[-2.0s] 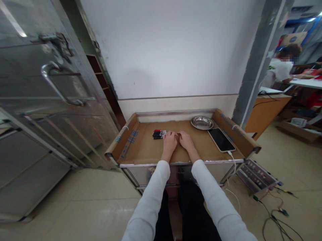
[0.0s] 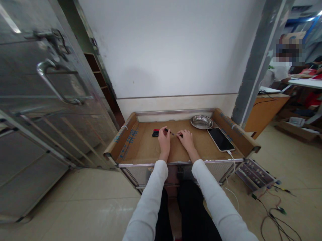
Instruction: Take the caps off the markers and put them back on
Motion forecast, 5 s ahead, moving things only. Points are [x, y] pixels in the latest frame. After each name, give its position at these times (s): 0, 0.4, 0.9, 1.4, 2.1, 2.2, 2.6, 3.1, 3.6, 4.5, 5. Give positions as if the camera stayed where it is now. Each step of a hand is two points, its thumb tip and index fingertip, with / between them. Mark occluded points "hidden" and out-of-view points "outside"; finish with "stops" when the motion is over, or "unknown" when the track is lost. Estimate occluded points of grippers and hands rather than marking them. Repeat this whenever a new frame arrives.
black-capped marker: [171, 133] [175, 134] [177, 134] [177, 134] [178, 135] [178, 134] [178, 132] [176, 131] stops
black-capped marker: [158, 136] [158, 136] [158, 136] [158, 136] [158, 136] [158, 136] [158, 136] [158, 136] [158, 136] [158, 135] [165, 136]
left hand: [169, 130]/[167, 128] [173, 134]/[173, 135] [172, 135]/[173, 133] [175, 136]/[174, 136] [175, 134]/[173, 136] [174, 134]/[173, 136] [173, 136]/[173, 136] [173, 137]/[174, 135] [173, 137]/[174, 134] [163, 137]/[162, 134] [169, 137]/[169, 135]

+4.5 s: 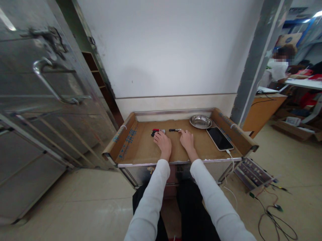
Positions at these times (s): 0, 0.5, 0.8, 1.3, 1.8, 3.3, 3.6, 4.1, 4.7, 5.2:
black-capped marker: [157, 135] [164, 136] [170, 136] [177, 133] stops
left hand: [162, 137]/[162, 134] [168, 137]/[168, 135] [172, 137]/[174, 132] [176, 134]/[176, 130] [175, 133]/[175, 128] [171, 136]/[173, 134] [170, 136]/[173, 133] [173, 137]/[176, 136] [178, 139]/[182, 136] [175, 137]/[177, 137]
right hand: [183, 135]/[180, 132] [183, 135]/[180, 133] [179, 137]/[176, 135] [178, 135]/[178, 135] [176, 136]/[177, 135] [181, 137]/[179, 133] [181, 139]/[178, 134] [181, 137]/[178, 134] [184, 134]/[182, 132] [182, 136]/[179, 134]

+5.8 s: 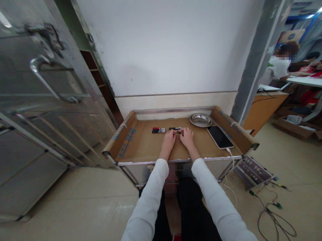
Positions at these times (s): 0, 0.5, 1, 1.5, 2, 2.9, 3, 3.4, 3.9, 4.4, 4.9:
black-capped marker: [158, 132] [158, 132] [158, 132] [158, 132] [159, 132] [172, 132] [172, 131] [171, 131] [169, 131] [170, 130] [175, 134]
left hand: [174, 135]/[177, 134] [174, 134]/[174, 135] [172, 135]/[173, 134] [171, 135]/[173, 133] [158, 133]/[158, 131] [172, 134]/[172, 131] [172, 133]/[170, 129] [169, 130]/[167, 127] [164, 128]/[162, 126] [162, 128]/[161, 126] [171, 136]/[172, 136]
right hand: [183, 134]/[180, 132] [183, 134]/[180, 134] [183, 134]/[180, 133] [184, 134]/[180, 133] [183, 134]/[180, 133] [177, 134]/[175, 131] [176, 134]/[175, 132] [175, 135]/[175, 134] [175, 134]/[174, 134] [176, 132]/[176, 132] [179, 130]/[179, 130]

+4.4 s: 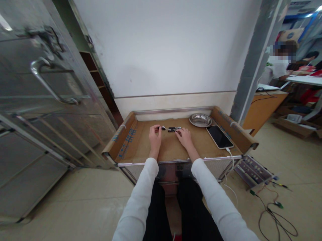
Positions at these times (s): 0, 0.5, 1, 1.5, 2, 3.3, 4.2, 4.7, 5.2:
black-capped marker: [170, 130] [175, 134] [175, 132] stops
black-capped marker: [159, 130] [159, 130] [159, 130] [159, 130] [159, 130] [159, 130] [159, 130] [167, 127] [174, 131]
left hand: [161, 128]/[161, 127] [171, 136]/[172, 137] [169, 136]/[173, 133] [173, 136]/[173, 134] [173, 137]/[174, 136] [173, 135]/[174, 133] [161, 133]/[160, 131] [165, 130]/[166, 130] [173, 133]/[174, 130]

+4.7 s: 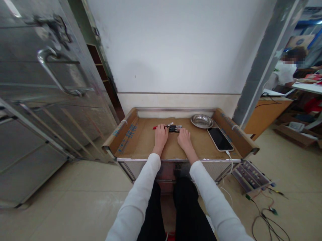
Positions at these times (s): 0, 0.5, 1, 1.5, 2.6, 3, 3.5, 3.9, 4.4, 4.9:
black-capped marker: [168, 126] [175, 130] [173, 130] [171, 131] [176, 133] stops
left hand: [166, 128]/[167, 128] [174, 131]/[175, 129] [172, 129]/[171, 125] [167, 127]/[166, 124] [173, 135]/[174, 135] [172, 134]/[174, 133] [173, 135]/[173, 135] [174, 135]/[173, 135] [164, 130]/[165, 127] [159, 132]/[159, 130]
right hand: [180, 135]/[179, 130] [180, 135]/[180, 131] [177, 136]/[177, 134] [176, 136]/[176, 135] [181, 132]/[180, 131] [179, 134]/[178, 133] [181, 135]/[178, 133] [182, 135]/[179, 136] [182, 135]/[179, 135] [179, 136]/[174, 137]

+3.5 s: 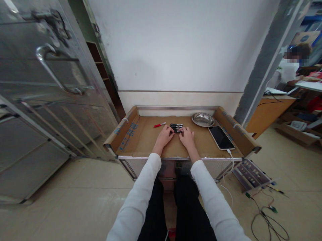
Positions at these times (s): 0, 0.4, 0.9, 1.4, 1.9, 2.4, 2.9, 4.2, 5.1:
red-capped marker: [160, 125] [160, 125] [160, 125] [159, 127] [162, 124] [172, 129] [172, 129] [176, 132] [177, 132]
left hand: [174, 134]/[174, 133] [175, 133]/[174, 134] [165, 129]/[165, 125] [160, 130]/[160, 129] [160, 127]/[161, 126] [170, 128]/[168, 122] [169, 127]/[168, 123] [171, 134]/[173, 133] [172, 133]/[172, 133]

